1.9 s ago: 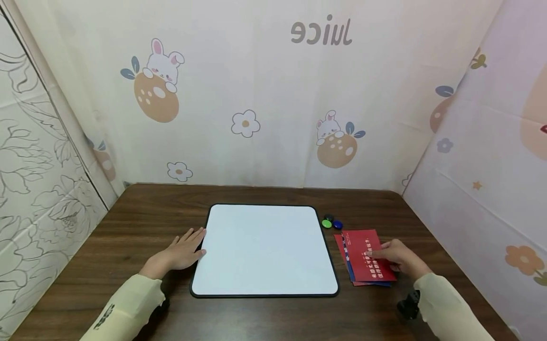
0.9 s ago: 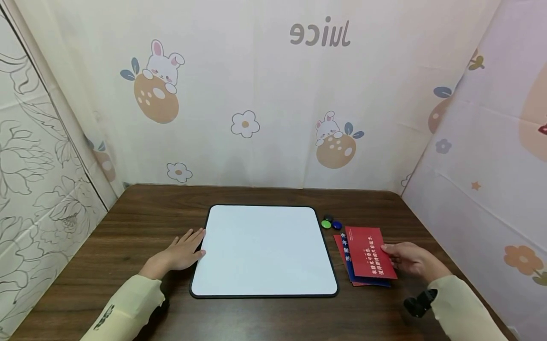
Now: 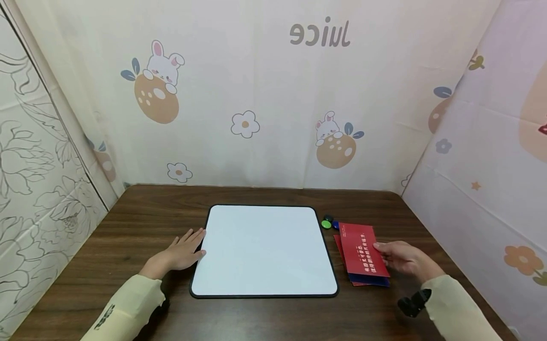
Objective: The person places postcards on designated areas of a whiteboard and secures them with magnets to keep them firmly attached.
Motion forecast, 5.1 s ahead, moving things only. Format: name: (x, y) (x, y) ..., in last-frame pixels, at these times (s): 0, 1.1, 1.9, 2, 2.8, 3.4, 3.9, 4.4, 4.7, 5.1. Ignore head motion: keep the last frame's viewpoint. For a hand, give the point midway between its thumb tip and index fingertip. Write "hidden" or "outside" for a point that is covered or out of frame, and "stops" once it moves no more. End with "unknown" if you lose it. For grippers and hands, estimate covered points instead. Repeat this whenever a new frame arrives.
red postcard with white text: (363, 249) (345, 246) (331, 244) (329, 244) (319, 247) (316, 250) (312, 250) stops
right hand: (383, 247) (364, 243) (350, 241) (348, 240) (337, 241) (335, 244) (334, 245) stops

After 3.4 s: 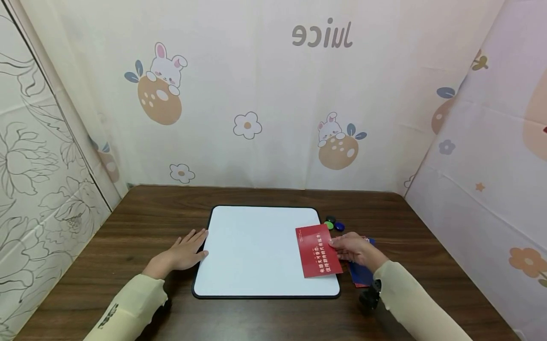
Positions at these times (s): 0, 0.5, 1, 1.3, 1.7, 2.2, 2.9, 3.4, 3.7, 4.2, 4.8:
right hand: (338, 245) (336, 246) (334, 248) (334, 249) (334, 250) (333, 250) (333, 249) (336, 237) (342, 228) (352, 221) (350, 225)

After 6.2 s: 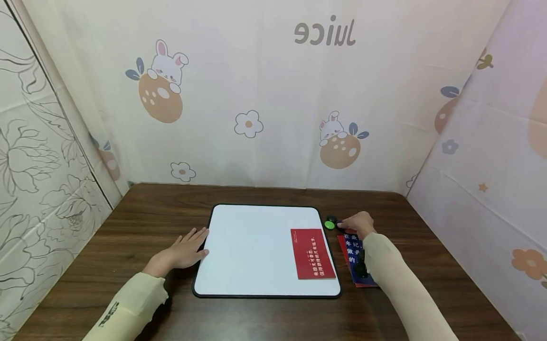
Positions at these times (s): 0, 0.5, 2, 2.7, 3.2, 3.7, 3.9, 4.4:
round blue magnet: (341, 226) (341, 225) (329, 222) (324, 223) (319, 225) (317, 225) stops
right hand: (355, 225) (358, 224) (341, 221) (334, 222) (331, 223) (328, 223) (326, 223) (323, 223)

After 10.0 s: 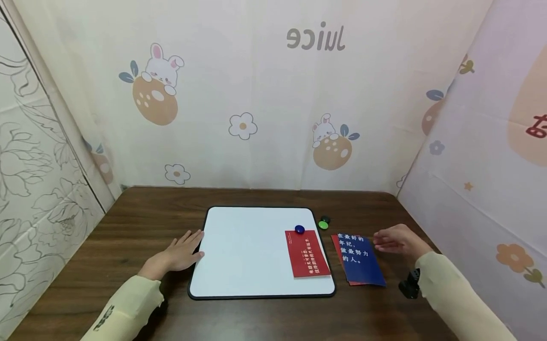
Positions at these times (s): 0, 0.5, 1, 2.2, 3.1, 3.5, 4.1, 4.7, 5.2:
blue postcard with white text: (361, 260) (361, 260) (363, 259) (363, 260) (367, 264) (367, 263) (365, 255) (357, 245) (341, 240)
right hand: (388, 238) (383, 245) (382, 249) (379, 252) (378, 250) (378, 249) (379, 240) (370, 233) (356, 229)

